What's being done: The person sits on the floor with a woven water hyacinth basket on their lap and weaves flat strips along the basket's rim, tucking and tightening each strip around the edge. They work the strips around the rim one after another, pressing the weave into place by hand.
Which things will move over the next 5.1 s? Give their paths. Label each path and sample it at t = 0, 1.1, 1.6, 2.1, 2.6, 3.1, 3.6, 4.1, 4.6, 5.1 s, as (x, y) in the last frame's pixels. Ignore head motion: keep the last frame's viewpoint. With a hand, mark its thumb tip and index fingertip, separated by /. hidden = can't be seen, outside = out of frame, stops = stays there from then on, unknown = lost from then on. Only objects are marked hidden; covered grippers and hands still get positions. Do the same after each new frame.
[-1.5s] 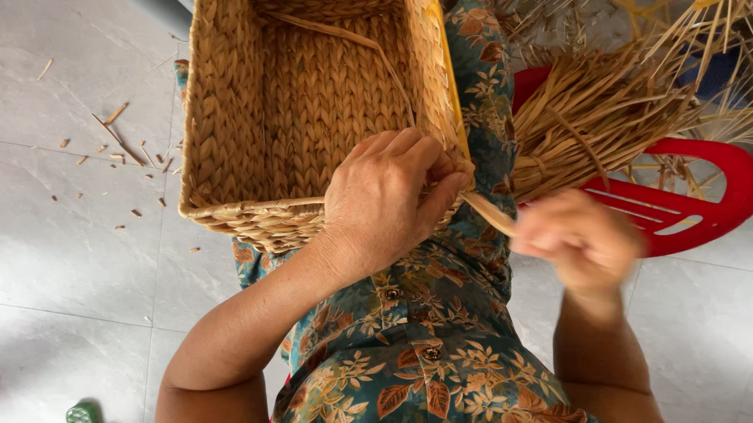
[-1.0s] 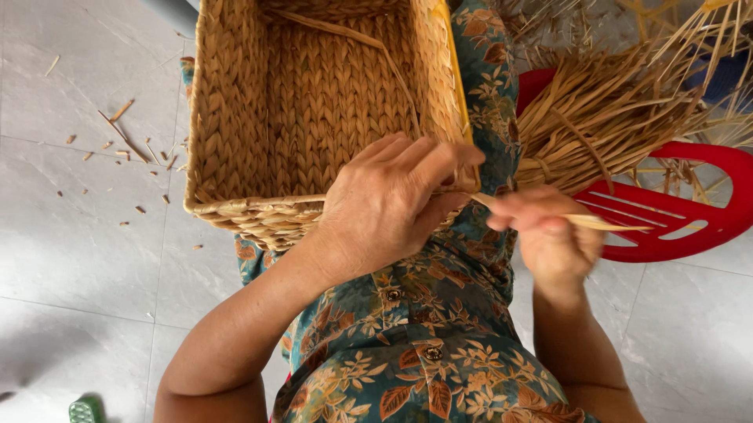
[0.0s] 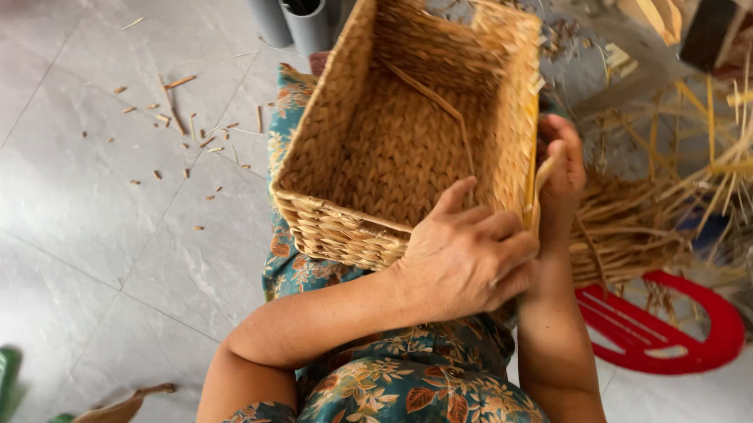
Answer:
woven water hyacinth basket: (412, 135) (438, 127) (461, 121) (441, 124) (425, 109) (416, 120) (418, 118) (423, 114) (418, 112) (415, 111)
short flat hyacinth strip: (541, 182) hidden (485, 17) (329, 65) (344, 112) (331, 99) (312, 92) (311, 101) (308, 107) (311, 146)
left hand: (527, 276)/(516, 255) (506, 218)/(469, 206) (359, 57)/(331, 79) (281, 98)/(292, 96) (287, 127)/(286, 123) (303, 133)/(296, 125) (316, 137)/(299, 123) (317, 144)/(293, 123) (318, 149)/(304, 141) (283, 131)/(288, 114)
right hand: (564, 131)/(555, 105) (516, 39)/(507, 22) (636, 127)/(638, 121) (605, 180)/(616, 169) (625, 178)/(660, 157) (348, 84)/(327, 62) (317, 76)/(306, 73) (314, 88)/(307, 87) (312, 114)/(304, 110) (307, 136)/(297, 112)

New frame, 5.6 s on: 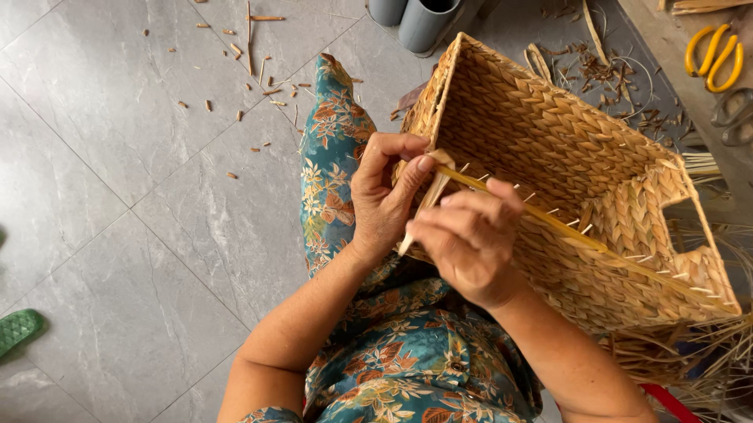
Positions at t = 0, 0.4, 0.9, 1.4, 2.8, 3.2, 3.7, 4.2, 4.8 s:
short flat hyacinth strip: (428, 203) (411, 215) (480, 115) (452, 141) (444, 145) (444, 154) (456, 156) (456, 197) (452, 191)
left hand: (427, 158)/(423, 147) (417, 165)/(438, 154) (445, 157)/(436, 155) (438, 181)/(437, 156) (433, 175)/(426, 147) (435, 183)/(427, 150) (452, 155)/(437, 150) (437, 167)/(447, 157) (437, 182)/(459, 163)
right hand: (419, 228)/(412, 228) (396, 255)/(398, 251) (485, 132)/(473, 116) (469, 125)/(465, 121) (452, 154)/(447, 136) (451, 162)/(443, 160) (446, 193)/(453, 182) (457, 226)/(468, 225) (452, 223)/(452, 210)

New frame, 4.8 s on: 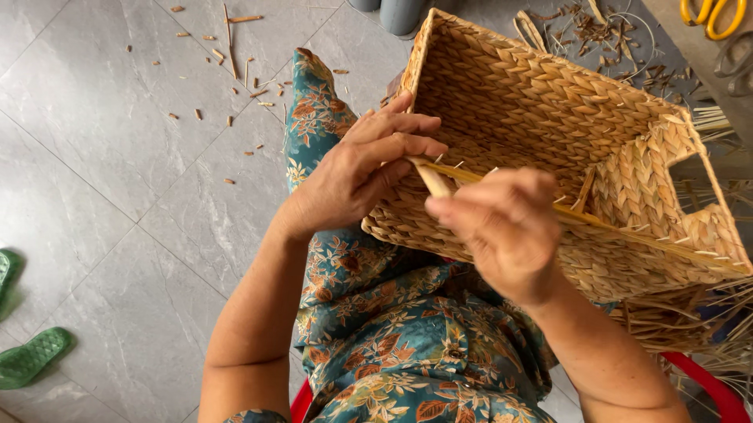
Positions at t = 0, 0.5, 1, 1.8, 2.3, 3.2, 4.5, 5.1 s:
short flat hyacinth strip: (433, 180) (442, 132) (437, 141) (432, 160) (445, 159) (446, 160) (442, 159) (448, 163)
left hand: (418, 171)/(439, 149) (424, 140)/(426, 146) (428, 152)/(427, 151) (425, 177)/(417, 159) (436, 144)/(428, 154) (417, 177)/(432, 162) (442, 172)/(425, 149) (447, 157)/(430, 153)
right hand: (436, 213)/(433, 200) (449, 117)/(442, 103) (450, 140)/(443, 126) (447, 161)/(442, 155) (450, 189)/(456, 175) (449, 143)/(459, 148) (453, 162)/(443, 158) (464, 154)/(466, 140)

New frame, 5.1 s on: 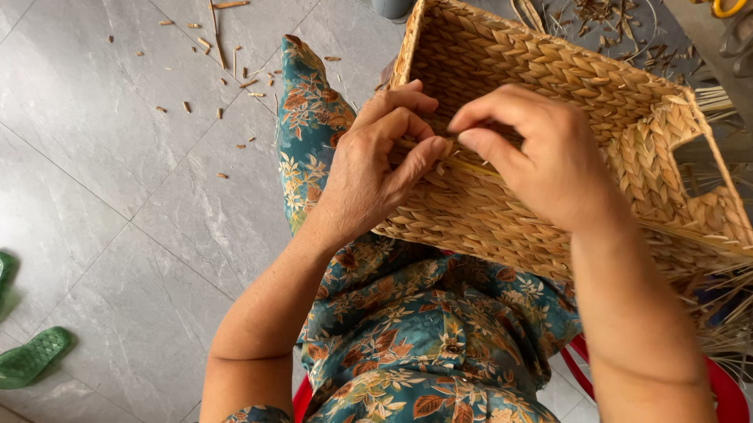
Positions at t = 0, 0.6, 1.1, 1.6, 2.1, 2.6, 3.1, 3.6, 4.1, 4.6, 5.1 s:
woven water hyacinth basket: (551, 147) (554, 147) (552, 148) (554, 155) (503, 145) (510, 146) (507, 163) (550, 164) (557, 160) (558, 166) (565, 163)
short flat hyacinth strip: (444, 153) (452, 169) (452, 144) (447, 128) (365, 92) (312, 84) (403, 217) (397, 242) (423, 224) (441, 162) (464, 155)
long bent hyacinth strip: (585, 178) (585, 178) (585, 178) (585, 178) (585, 178) (585, 178) (585, 178) (585, 178) (538, 234) (623, 90) (587, 162)
left hand: (442, 147)/(425, 143) (429, 157)/(436, 147) (446, 162)/(437, 145) (417, 143)/(412, 141) (328, 90)/(331, 102) (284, 75)/(278, 93) (349, 220)/(337, 226) (357, 252)/(350, 243) (388, 226)/(384, 224) (406, 170)/(407, 172) (411, 185)/(400, 168)
right hand: (460, 143)/(461, 128) (448, 179)/(460, 180) (460, 126)/(475, 131) (674, 230)/(686, 218) (579, 234)/(631, 232) (565, 235)/(626, 228) (648, 328)/(631, 275) (750, 290)/(737, 272) (556, 256)/(528, 245) (672, 154)/(676, 141) (688, 351)/(713, 321)

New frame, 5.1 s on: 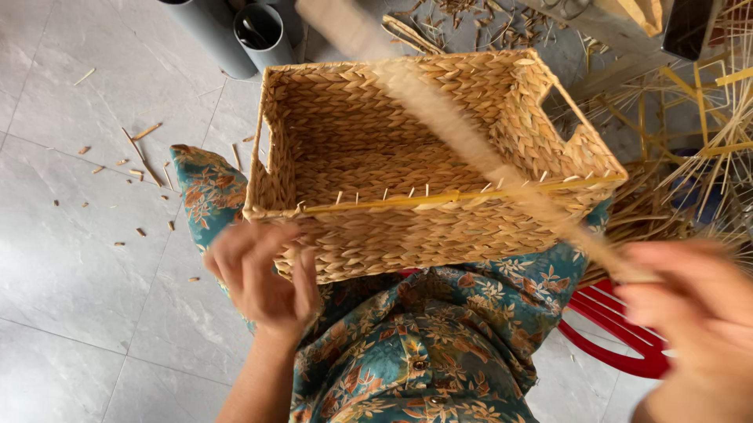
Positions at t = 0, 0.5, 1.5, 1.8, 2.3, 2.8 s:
short flat hyacinth strip: (299, 210) (299, 210) (312, 230) (307, 224) (313, 227) (316, 220)
long bent hyacinth strip: (471, 147) (461, 329) (445, 211) (434, 203) (433, 202) (356, 194)
left hand: (304, 240)/(288, 229) (426, 292)/(438, 295) (318, 223)/(313, 205) (311, 204)/(307, 185) (326, 203)/(317, 187) (331, 195)/(324, 191)
right hand: (621, 287)/(627, 249) (458, 291)/(452, 270) (444, 210)/(448, 201) (434, 201)/(438, 194) (432, 199)/(437, 195) (340, 208)/(342, 202)

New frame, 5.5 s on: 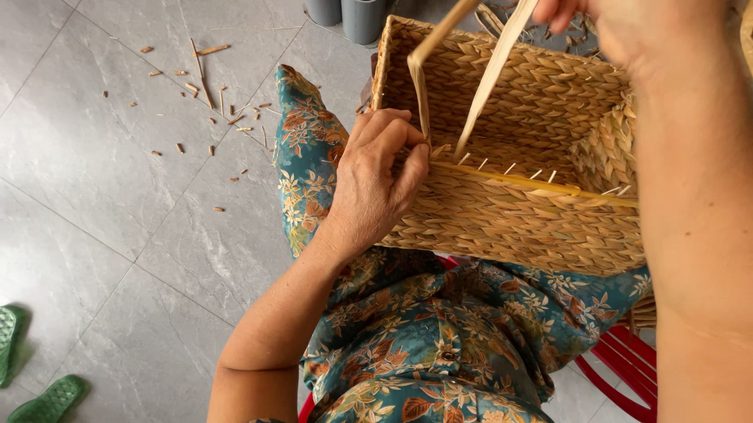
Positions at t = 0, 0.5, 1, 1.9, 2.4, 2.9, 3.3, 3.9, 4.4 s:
long bent hyacinth strip: hidden (504, 27) (538, 24) (546, 12) (530, 19) (514, 25) (502, 26) (486, 31) (476, 36)
left hand: (422, 148)/(417, 147) (426, 175)/(416, 154) (421, 173)/(417, 155) (423, 159)/(421, 153) (431, 161)/(424, 154) (427, 149)/(420, 149) (425, 167)/(418, 156) (425, 172)/(419, 155) (421, 153)/(414, 152)

